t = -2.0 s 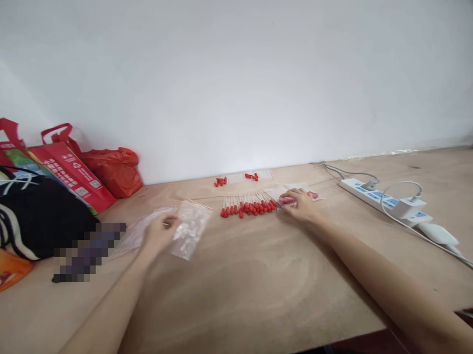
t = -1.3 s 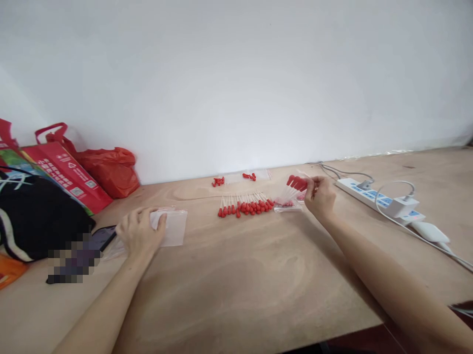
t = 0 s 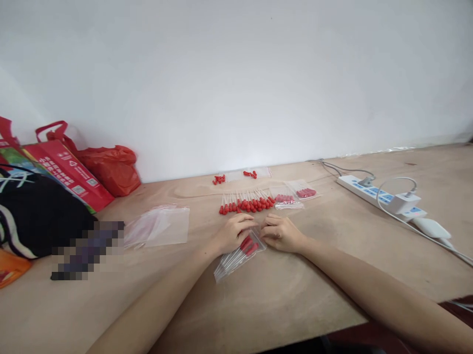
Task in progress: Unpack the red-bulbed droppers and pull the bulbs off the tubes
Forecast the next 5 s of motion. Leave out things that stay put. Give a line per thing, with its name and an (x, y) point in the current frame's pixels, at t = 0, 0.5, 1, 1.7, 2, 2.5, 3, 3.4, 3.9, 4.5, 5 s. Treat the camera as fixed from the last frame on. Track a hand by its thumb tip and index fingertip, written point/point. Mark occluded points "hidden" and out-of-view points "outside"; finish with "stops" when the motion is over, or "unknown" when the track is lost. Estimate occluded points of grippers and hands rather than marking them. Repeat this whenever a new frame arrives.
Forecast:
clear zip bag: (239, 255) (239, 255) (238, 254) (237, 255) (236, 255) (235, 252) (236, 252) (237, 251) (242, 238) stops
left hand: (249, 229)/(258, 228) (254, 231)/(258, 233) (251, 229)/(253, 235) (251, 231)/(254, 237) (252, 230)/(253, 238) (251, 231)/(253, 237) (250, 229)/(253, 236) (250, 230)/(253, 238) (243, 245)/(245, 226) (239, 251)/(241, 233) (238, 252)/(241, 233)
right hand: (264, 236)/(262, 240) (262, 234)/(267, 241) (261, 234)/(265, 240) (261, 237)/(259, 240) (260, 238)/(264, 243) (259, 238)/(262, 242) (261, 235)/(260, 239) (259, 234)/(260, 238) (265, 242)/(262, 239) (256, 250)/(253, 237) (256, 251)/(253, 236)

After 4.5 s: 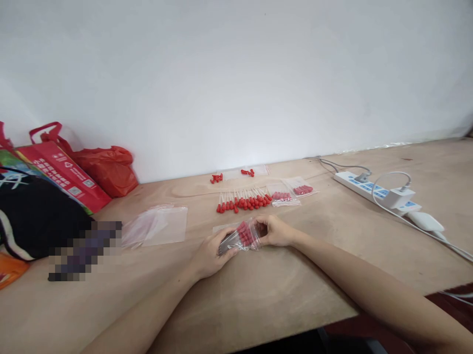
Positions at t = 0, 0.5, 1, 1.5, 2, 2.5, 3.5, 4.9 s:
bunch of red-bulbed droppers: hidden (248, 234) (259, 230) (267, 226) (273, 228) (277, 185) (230, 202) (223, 204)
left hand: (235, 249)/(238, 231) (235, 250)/(238, 230) (233, 249)/(236, 232) (233, 250)/(236, 233) (233, 250)/(236, 233) (227, 223)/(222, 211) (237, 214)/(227, 194) (236, 246)/(238, 223)
right hand: (252, 248)/(250, 234) (252, 248)/(250, 234) (265, 238)/(265, 226) (271, 232)/(267, 223) (277, 234)/(274, 228) (278, 190)/(279, 186) (226, 211)/(229, 200) (248, 243)/(241, 228)

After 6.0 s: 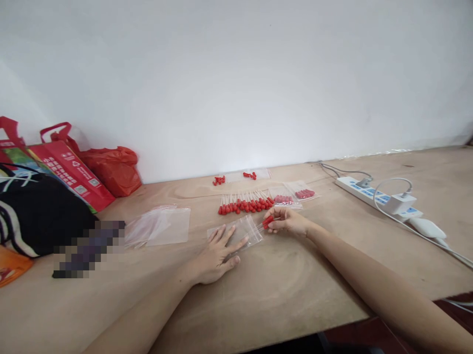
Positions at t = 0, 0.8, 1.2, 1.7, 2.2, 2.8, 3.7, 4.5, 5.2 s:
clear zip bag: (236, 235) (230, 246) (161, 220) (155, 225) (154, 224) (157, 229) stops
clear zip bag: (283, 198) (283, 198) (283, 198) (283, 198) (283, 198) (301, 182) (234, 263) stops
bunch of red-bulbed droppers: (262, 225) (240, 202) (235, 204) hidden hidden hidden hidden hidden hidden
left hand: (240, 259)/(245, 240) (217, 239)/(214, 237) (149, 217)/(145, 214) (178, 223)/(174, 215) (178, 223)/(175, 212) (206, 227)/(206, 214) (247, 236)/(257, 231) (246, 238)/(254, 241) (252, 240)/(256, 243)
right hand: (268, 227)/(265, 220) (240, 196)/(236, 193) (233, 208)/(232, 209) (253, 204)/(254, 203) (287, 207)/(289, 208) (306, 180)/(308, 181) (253, 244)/(257, 230) (255, 248)/(256, 231) (257, 249)/(256, 231)

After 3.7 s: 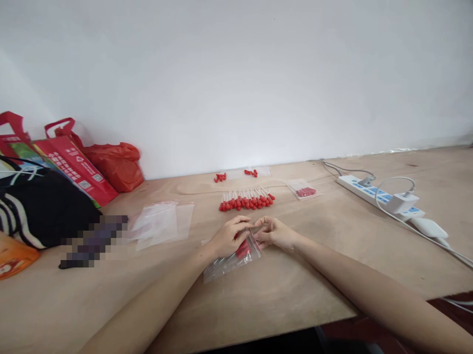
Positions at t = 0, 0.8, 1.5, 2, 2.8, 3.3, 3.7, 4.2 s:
clear zip bag: (233, 258) (233, 257) (234, 256) (234, 255) (234, 254) (242, 246) (248, 235) (249, 231)
left hand: (247, 232)/(256, 227) (246, 234)/(253, 237) (251, 236)/(255, 239) (248, 234)/(248, 241) (246, 233)/(245, 241) (236, 259)/(239, 236) (242, 248)/(247, 227) (245, 243)/(248, 225)
right hand: (252, 240)/(257, 227) (254, 244)/(255, 227) (256, 244)/(255, 227) (257, 243)/(254, 241) (258, 237)/(258, 243) (263, 237)/(252, 242) (259, 240)/(255, 233) (260, 244)/(260, 229)

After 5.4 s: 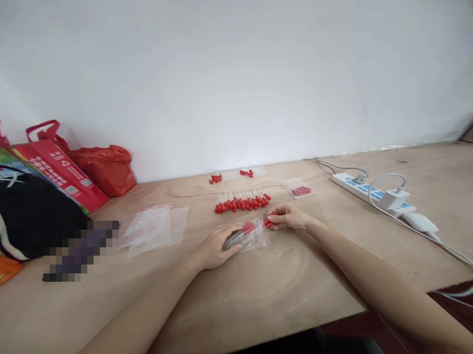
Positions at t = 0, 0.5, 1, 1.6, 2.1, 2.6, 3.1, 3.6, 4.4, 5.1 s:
clear zip bag: (246, 235) (246, 234) (245, 235) (246, 235) (245, 236) (246, 237) (245, 237) (237, 233) (230, 238) (223, 233)
bunch of red-bulbed droppers: (264, 225) (288, 189) (276, 196) (269, 198) (269, 198) (269, 198) (269, 198) hidden hidden hidden
bunch of red-bulbed droppers: (242, 232) (242, 231) (242, 231) (241, 232) (241, 233) (248, 236) (252, 236) (271, 209) (268, 197) (273, 198)
left hand: (240, 246)/(244, 228) (240, 246)/(244, 229) (240, 246)/(244, 229) (240, 245)/(244, 229) (240, 249)/(242, 229) (240, 251)/(242, 229) (241, 252)/(242, 229) (234, 249)/(235, 234) (231, 232)/(231, 224) (212, 223)/(209, 223)
right hand: (269, 219)/(270, 216) (294, 186)/(297, 190) (272, 196)/(273, 199) (273, 196)/(276, 197) (252, 232)/(252, 229) (254, 243)/(255, 235) (257, 242)/(262, 236) (279, 207)/(279, 204) (269, 201)/(262, 197) (286, 197)/(290, 194)

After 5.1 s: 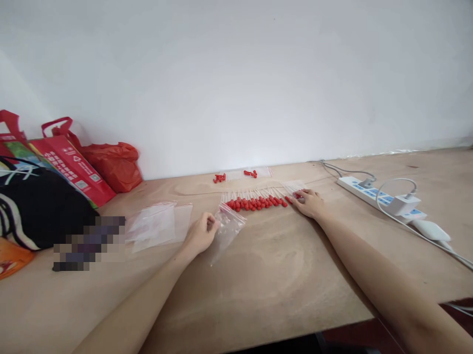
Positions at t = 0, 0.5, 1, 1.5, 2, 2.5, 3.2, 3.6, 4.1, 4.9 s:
clear zip bag: (226, 232) (165, 219) (173, 220) (172, 220) (178, 222) stops
clear zip bag: (298, 190) (293, 195) (301, 183) (244, 232) (244, 242) (241, 242) (241, 243) (238, 240) stops
left hand: (215, 221)/(213, 221) (161, 213)/(148, 208) (193, 211)/(184, 201) (201, 224)/(197, 210) (248, 229)/(257, 221) (248, 229)/(257, 233) (248, 229)/(250, 234) (244, 225)/(247, 231) (243, 223)/(245, 228) (248, 231)/(249, 236)
right hand: (290, 199)/(295, 196) (298, 201)/(291, 198) (317, 179)/(318, 183) (258, 219)/(263, 223) (251, 232)/(258, 238) (248, 235)/(257, 242) (251, 231)/(258, 240) (254, 244)/(254, 238) (260, 237)/(252, 245) (257, 239)/(250, 239)

